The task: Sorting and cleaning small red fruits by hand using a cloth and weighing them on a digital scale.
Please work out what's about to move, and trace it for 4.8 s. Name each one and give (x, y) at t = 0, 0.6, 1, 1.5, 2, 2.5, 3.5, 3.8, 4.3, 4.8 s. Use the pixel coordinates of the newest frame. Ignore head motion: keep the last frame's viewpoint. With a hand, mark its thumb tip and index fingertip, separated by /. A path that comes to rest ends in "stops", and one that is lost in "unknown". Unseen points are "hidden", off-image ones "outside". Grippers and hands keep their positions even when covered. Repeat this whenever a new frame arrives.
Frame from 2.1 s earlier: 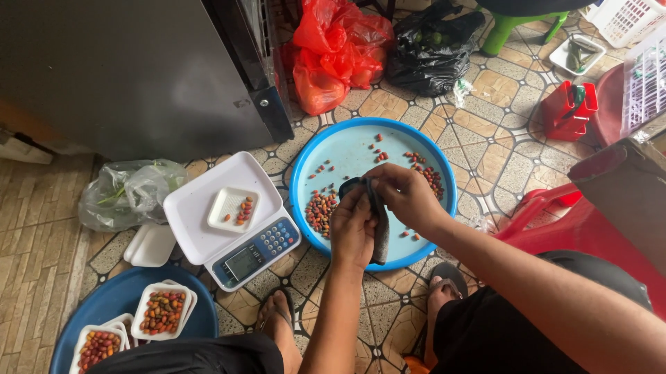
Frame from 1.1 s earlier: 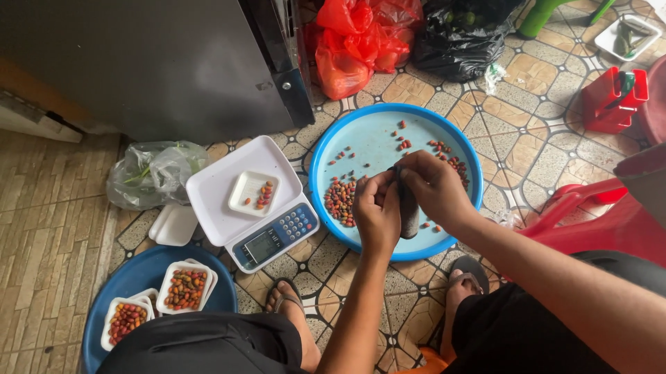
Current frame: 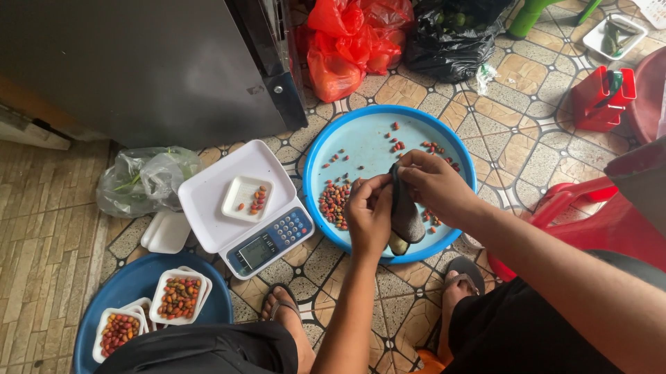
dark olive cloth with black trim: (405, 212) (405, 211) (399, 210) (400, 209) (409, 210) (402, 210) (396, 204) (401, 203) (401, 219) (387, 216)
small red fruit: hidden hidden hidden hidden hidden hidden hidden hidden (369, 179) (284, 197)
left hand: (392, 186)/(391, 178) (393, 185)/(390, 181) (383, 185)/(380, 177) (394, 187)/(392, 181) (389, 183)/(389, 174) (387, 184)/(387, 176) (388, 183)/(388, 175) (392, 186)/(391, 175) (365, 182)/(368, 173) (281, 198)/(282, 194)
right hand: (400, 172)/(394, 172) (399, 174)/(394, 173) (396, 169)/(394, 168) (397, 172)/(392, 165) (395, 175)/(393, 168) (392, 180)/(389, 173) (395, 178)/(394, 173) (402, 171)/(400, 166) (397, 188)/(397, 178) (395, 189)/(395, 184)

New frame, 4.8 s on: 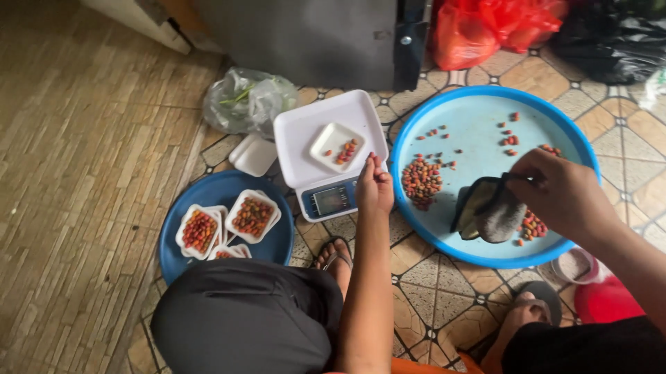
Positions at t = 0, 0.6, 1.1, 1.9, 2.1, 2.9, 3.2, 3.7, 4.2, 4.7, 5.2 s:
dark olive cloth with black trim: (491, 211) (485, 207) (481, 197) (484, 175) (493, 177) (492, 174) (488, 182) (505, 196) (481, 177) (504, 189) (503, 182)
left hand: (370, 158)/(371, 153) (352, 168)/(354, 166) (448, 161)/(457, 162) (508, 175)/(498, 175) (487, 175)/(494, 159) (474, 159)/(478, 149) (477, 161)/(481, 153) (493, 167)/(496, 160) (478, 159)/(477, 153) (487, 167)/(486, 160) (489, 170)/(486, 158)
right hand: (514, 186)/(515, 180) (511, 181)/(512, 175) (503, 167)/(506, 160) (499, 165)/(501, 158) (507, 156)/(506, 150) (510, 152)/(508, 147) (498, 162)/(500, 152) (505, 151)/(508, 144) (493, 162)/(493, 154) (511, 154)/(507, 143) (512, 150)/(506, 142)

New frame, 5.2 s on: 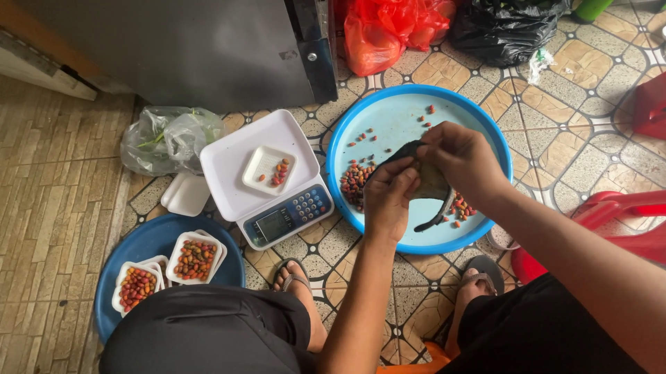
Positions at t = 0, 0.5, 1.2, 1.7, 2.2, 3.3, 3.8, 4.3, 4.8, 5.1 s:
dark olive cloth with black trim: (426, 180) (416, 180) (417, 183) (417, 183) (400, 183) (410, 180) (435, 177) (433, 185) (452, 187) (452, 182)
left hand: (412, 170)/(407, 159) (404, 165)/(399, 149) (404, 164)/(399, 151) (397, 163)/(395, 153) (288, 188)/(292, 186) (377, 163)/(382, 147) (428, 169)/(424, 158) (427, 170)/(430, 165) (444, 166)/(444, 156) (440, 168)/(441, 159)
right hand: (425, 150)/(419, 143) (419, 152)/(417, 147) (416, 156)/(410, 151) (418, 158)/(420, 152) (419, 159)/(424, 155) (417, 149)/(423, 150) (438, 148)/(440, 145) (434, 166)/(430, 159) (452, 150)/(450, 148) (451, 156)/(450, 154)

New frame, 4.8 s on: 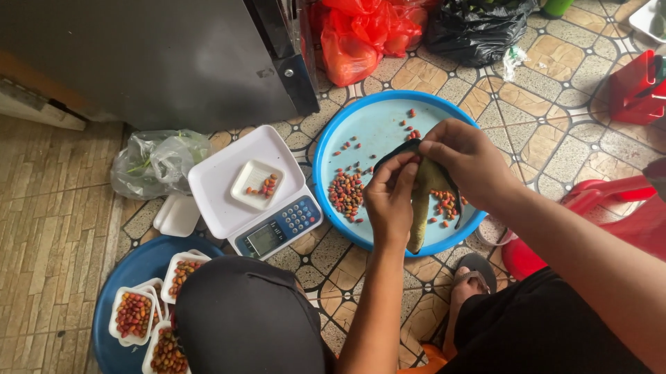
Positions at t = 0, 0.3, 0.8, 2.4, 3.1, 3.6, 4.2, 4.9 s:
dark olive cloth with black trim: (425, 185) (425, 180) (418, 175) hidden (542, 107) (536, 106) (529, 114) (395, 201)
left hand: (414, 165)/(414, 156) (412, 167)/(413, 159) (414, 167)/(412, 152) (402, 217)/(402, 208) (455, 230)/(455, 222) (455, 229)/(445, 234) (420, 189)/(433, 186) (393, 191)/(393, 192)

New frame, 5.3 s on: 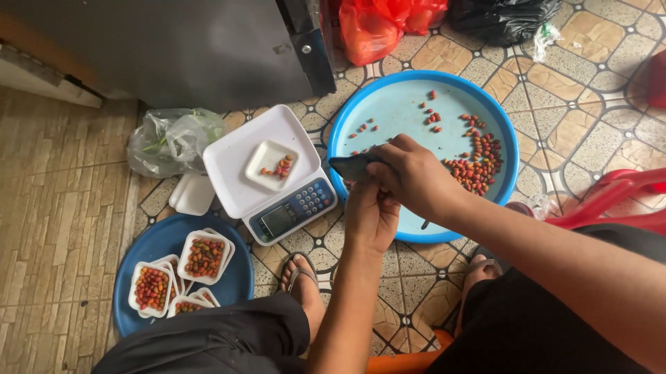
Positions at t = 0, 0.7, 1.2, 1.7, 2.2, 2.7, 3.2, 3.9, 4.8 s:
dark olive cloth with black trim: (362, 170) (384, 161) (411, 173) (417, 175) (416, 176) (421, 178) (420, 183) (440, 171) (432, 160)
left hand: (378, 166)/(376, 181) (392, 161)/(395, 170) (410, 165)/(412, 176) (416, 170)/(418, 179) (423, 166)/(423, 163) (435, 172)/(432, 165) (420, 161)/(420, 161) (353, 155)/(357, 151) (347, 173)/(350, 185)
right hand: (373, 167)/(373, 155) (394, 146)/(392, 152) (408, 149)/(400, 154) (415, 150)/(402, 154) (417, 148)/(407, 141) (424, 144)/(415, 145) (422, 147)/(412, 140) (451, 124)/(443, 128) (452, 117)/(448, 129)

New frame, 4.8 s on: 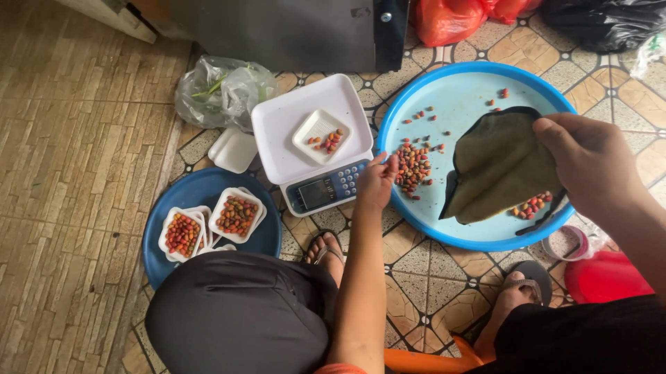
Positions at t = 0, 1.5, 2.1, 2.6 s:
dark olive cloth with black trim: (503, 166) (481, 182) stops
left hand: (391, 161)/(391, 173) (484, 164)/(488, 169) (484, 164)/(489, 165) (489, 168)/(490, 164)
right hand: (543, 123)/(531, 135) (499, 147)/(487, 148) (501, 151)/(481, 157) (491, 148)/(483, 146)

